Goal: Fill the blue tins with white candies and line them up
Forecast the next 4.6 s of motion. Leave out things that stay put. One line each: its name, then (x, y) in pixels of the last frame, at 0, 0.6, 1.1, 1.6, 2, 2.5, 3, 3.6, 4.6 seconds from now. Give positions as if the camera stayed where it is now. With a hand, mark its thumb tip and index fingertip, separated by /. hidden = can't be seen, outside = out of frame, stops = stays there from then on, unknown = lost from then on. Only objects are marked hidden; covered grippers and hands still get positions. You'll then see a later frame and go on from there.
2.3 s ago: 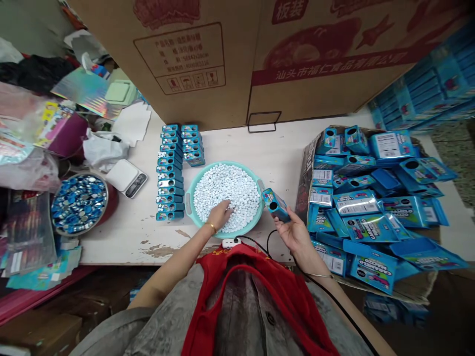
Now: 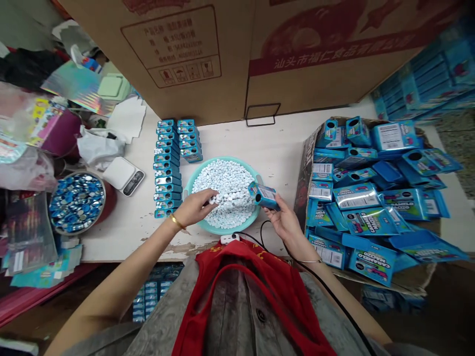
narrow metal scoop: (225, 200) (235, 203) (229, 197) (232, 200) (229, 201) (238, 202) (213, 190) (226, 200) (242, 196)
blue candy tin: (263, 196) (247, 200) (249, 197) (270, 194) (265, 197) (248, 204) (263, 196) (269, 198) (238, 205)
left hand: (218, 205)/(220, 198) (220, 204)/(221, 207) (211, 202)/(213, 200) (229, 204)/(233, 199) (219, 207)/(221, 199) (221, 204)/(226, 203) (206, 194)/(209, 193) (219, 204)/(221, 198) (227, 212)/(232, 194)
right hand: (276, 194)/(273, 193) (259, 196)/(256, 197) (261, 194)/(259, 193) (280, 192)/(279, 194) (276, 194)/(275, 195) (259, 198)/(258, 198) (274, 194)/(273, 194) (279, 196)/(279, 196) (244, 199)/(243, 198)

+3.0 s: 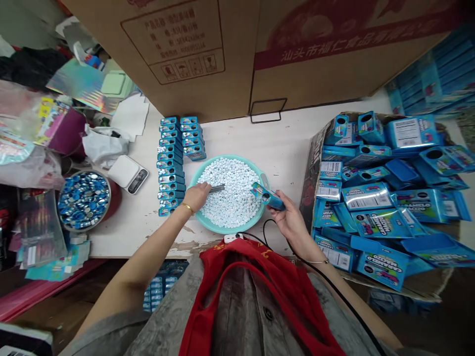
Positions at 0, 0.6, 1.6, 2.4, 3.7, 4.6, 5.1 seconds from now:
narrow metal scoop: (216, 189) (229, 199) (245, 196) (195, 146) (228, 221) (252, 192) (251, 194)
teal basket of white candies: (227, 194) (227, 194) (227, 194) (227, 191) (247, 192) stops
blue candy tin: (267, 196) (273, 198) (242, 205) (194, 153) (198, 158) stops
blue candy tin: (379, 224) (379, 224) (379, 224) (379, 224) (464, 239) (330, 220) (286, 185)
left hand: (209, 193)/(212, 192) (222, 204)/(224, 198) (230, 213)/(235, 193) (193, 156)/(189, 153) (223, 226)/(222, 224) (253, 199)/(254, 194) (246, 201)/(243, 193)
right hand: (279, 194)/(278, 194) (284, 196)/(283, 196) (247, 198)/(246, 198) (265, 176)/(267, 179) (453, 259)/outside (329, 228)/(332, 220) (297, 195)/(295, 183)

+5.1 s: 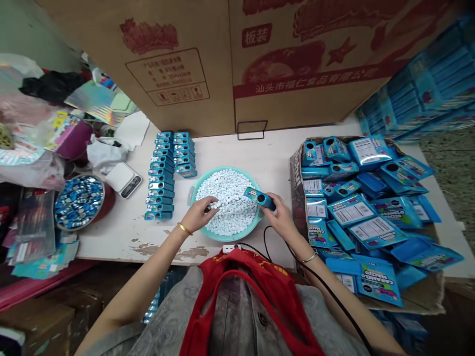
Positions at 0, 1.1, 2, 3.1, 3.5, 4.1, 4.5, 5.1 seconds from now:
narrow metal scoop: (225, 204) (217, 204) (233, 203) (233, 205) (235, 202) (212, 205) (234, 207) (234, 203)
blue candy tin: (259, 198) (257, 196) (242, 202) (267, 194) (248, 199) (252, 197) (264, 194) (244, 202)
left hand: (219, 210)/(219, 203) (214, 207)/(215, 206) (221, 208)/(224, 203) (227, 209)/(231, 204) (223, 208)/(227, 202) (206, 208)/(207, 207) (233, 213)/(235, 208) (218, 209)/(226, 204)
right hand: (264, 207)/(263, 196) (261, 206)/(262, 195) (254, 211)/(246, 200) (268, 203)/(270, 194) (258, 208)/(251, 196) (260, 207)/(257, 195) (266, 204)/(268, 194) (253, 210)/(245, 199)

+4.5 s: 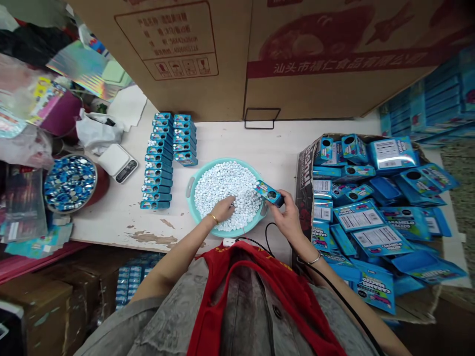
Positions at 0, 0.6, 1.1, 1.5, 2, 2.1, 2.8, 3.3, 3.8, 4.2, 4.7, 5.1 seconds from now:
narrow metal scoop: (234, 202) (238, 201) (236, 195) (225, 178) (189, 164) (187, 161) (223, 211) (230, 198) (232, 202) (239, 203) (221, 194) (230, 196)
blue candy tin: (269, 193) (247, 200) (245, 202) (223, 185) (185, 169) (184, 167) (185, 164) stops
blue candy tin: (358, 193) (358, 193) (358, 193) (357, 193) (357, 193) (356, 193) (312, 204) (269, 222) (251, 199) (244, 203) (266, 194) (268, 194)
left hand: (233, 207)/(236, 202) (220, 207)/(228, 201) (228, 208)/(230, 197) (211, 194)/(210, 185) (181, 174)/(181, 168) (181, 170)/(182, 165) (221, 216)/(222, 215) (233, 201)/(233, 197) (222, 208)/(223, 202) (227, 207)/(233, 199) (219, 197)/(222, 196) (223, 202)/(224, 197)
right hand: (271, 204)/(274, 193) (255, 209)/(249, 196) (248, 210)/(243, 197) (330, 187)/(373, 177) (335, 195)/(350, 195) (337, 197)/(352, 200) (313, 211)/(327, 194) (267, 224)/(270, 213) (255, 205)/(249, 194) (249, 209)/(239, 197) (266, 201)/(268, 191) (268, 200)/(269, 190)

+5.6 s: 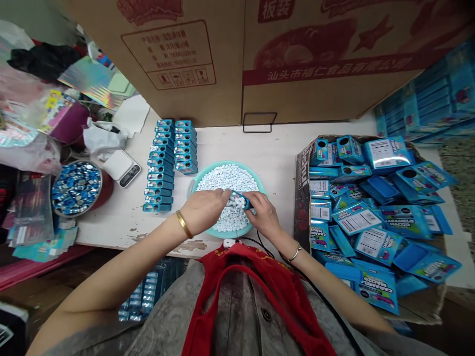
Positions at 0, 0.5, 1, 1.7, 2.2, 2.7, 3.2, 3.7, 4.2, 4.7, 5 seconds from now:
narrow metal scoop: (235, 200) (211, 199) (229, 204) (242, 203) (226, 199) (231, 203) (240, 204) (239, 194) (178, 172) (185, 175) (215, 219)
blue candy tin: (240, 200) (251, 197) (263, 195) (245, 204) (265, 193) (258, 196) (239, 200) (236, 201) (177, 180) (182, 176) (184, 173)
blue candy tin: (321, 151) (321, 151) (321, 151) (321, 151) (321, 151) (321, 151) (321, 151) (321, 151) (317, 154) (327, 155) (288, 224)
left hand: (220, 203)/(226, 198) (203, 202)/(205, 202) (224, 209)/(229, 203) (228, 206)/(239, 195) (222, 203)/(227, 201) (221, 210)/(224, 203) (226, 207)/(228, 210) (229, 203)/(229, 197) (172, 183)/(173, 177) (179, 184)/(179, 177) (206, 226)/(209, 224)
right hand: (250, 208)/(241, 195) (256, 205)/(251, 193) (264, 202)/(263, 192) (249, 210)/(240, 197) (266, 200)/(265, 190) (261, 203)/(259, 192) (248, 209)/(240, 197) (243, 201)/(241, 186) (324, 159)/(311, 152) (329, 164)/(341, 165) (289, 220)/(294, 203)

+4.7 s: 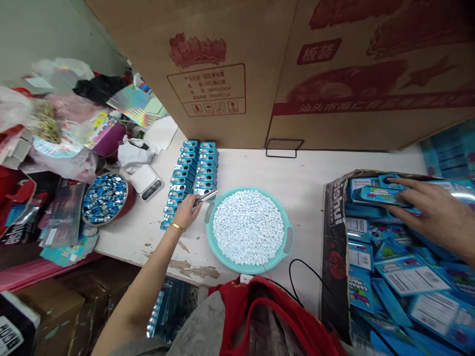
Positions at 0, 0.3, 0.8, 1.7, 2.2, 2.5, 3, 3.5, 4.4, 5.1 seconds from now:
narrow metal scoop: (208, 196) (234, 245) (251, 229) (272, 240) (237, 224) (250, 223) (263, 237) (239, 220) (265, 236) (242, 232)
blue candy tin: (379, 196) (334, 280) (305, 260) (274, 238) (283, 233) (295, 233) (274, 233) (282, 231) (279, 232) (293, 231)
left hand: (201, 205)/(201, 197) (224, 252)/(227, 251) (252, 236)/(254, 230) (259, 245)/(259, 244) (231, 229)/(233, 228) (249, 230)/(253, 226) (249, 243)/(252, 238) (229, 228)/(231, 224) (253, 243)/(254, 238) (234, 235)/(237, 234)
right hand: (383, 209)/(396, 209) (336, 276)/(339, 252) (304, 266)/(308, 249) (279, 247)/(273, 233) (291, 246)/(286, 230) (297, 243)/(299, 228) (283, 245)/(276, 230) (288, 243)/(286, 227) (288, 245)/(282, 228) (296, 243)/(297, 227)

